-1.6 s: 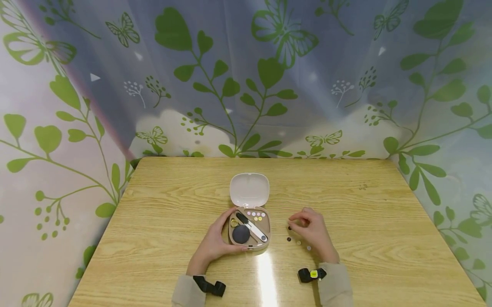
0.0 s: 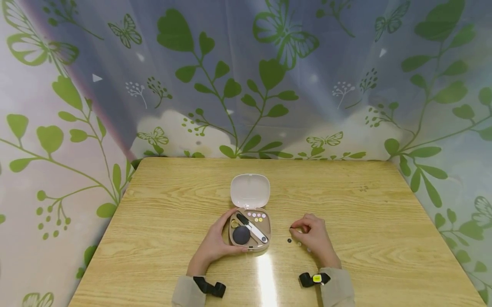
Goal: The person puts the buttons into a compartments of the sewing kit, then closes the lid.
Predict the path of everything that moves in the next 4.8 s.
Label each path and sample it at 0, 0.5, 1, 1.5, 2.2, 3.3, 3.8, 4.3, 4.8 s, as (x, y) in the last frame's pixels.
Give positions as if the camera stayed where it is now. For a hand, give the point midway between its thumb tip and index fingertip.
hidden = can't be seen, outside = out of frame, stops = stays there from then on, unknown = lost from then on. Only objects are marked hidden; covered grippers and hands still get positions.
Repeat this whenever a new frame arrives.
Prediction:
small black button: (291, 229) (290, 226) (288, 223) (284, 218) (274, 216) (265, 218) stops
right hand: (289, 225) (288, 223) (286, 220) (283, 217) (273, 214) (264, 217) stops

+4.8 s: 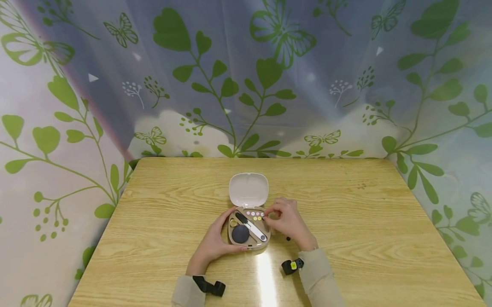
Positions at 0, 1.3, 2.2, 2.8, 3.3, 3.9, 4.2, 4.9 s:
right hand: (263, 214) (283, 210) (294, 219) (297, 225) stops

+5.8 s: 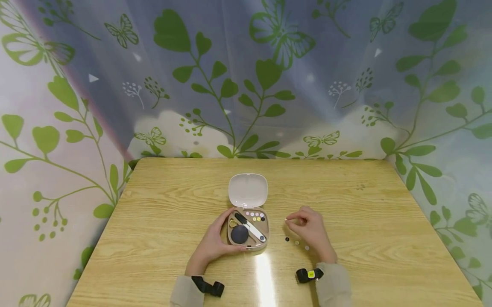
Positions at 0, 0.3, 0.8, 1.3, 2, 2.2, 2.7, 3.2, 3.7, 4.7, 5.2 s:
small white button: (285, 219) (278, 216) (266, 217) (260, 222) stops
right hand: (285, 218) (277, 214) (267, 215) (260, 219) (259, 221) (259, 220) (266, 217) (277, 217) (283, 222) (285, 234) (285, 234)

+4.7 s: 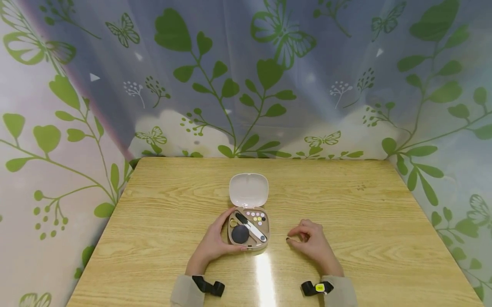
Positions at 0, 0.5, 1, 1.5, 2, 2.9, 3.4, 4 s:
small black button: (288, 239) (288, 238) (287, 236) (287, 232) (285, 226) (275, 218) (268, 218) (264, 222)
right hand: (286, 234) (285, 234) (285, 234) (286, 230) (284, 225) (273, 217) (267, 216) (263, 219)

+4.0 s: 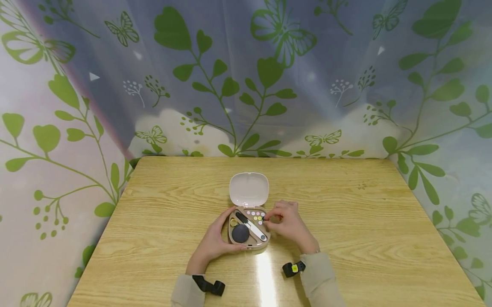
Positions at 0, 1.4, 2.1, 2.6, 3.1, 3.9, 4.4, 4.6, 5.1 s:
right hand: (263, 218) (264, 219) (271, 215) (280, 217) (293, 220) (303, 229) (303, 232) stops

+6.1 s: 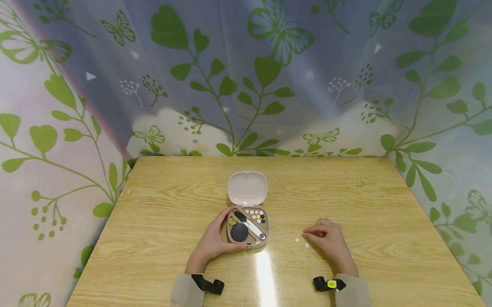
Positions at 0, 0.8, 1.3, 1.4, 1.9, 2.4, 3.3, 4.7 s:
small pale pink button: (302, 233) (293, 223) (281, 219) (278, 218) (266, 221) (263, 225) stops
right hand: (300, 230) (292, 221) (280, 215) (277, 215) (266, 219) (262, 222) (261, 222) (287, 220)

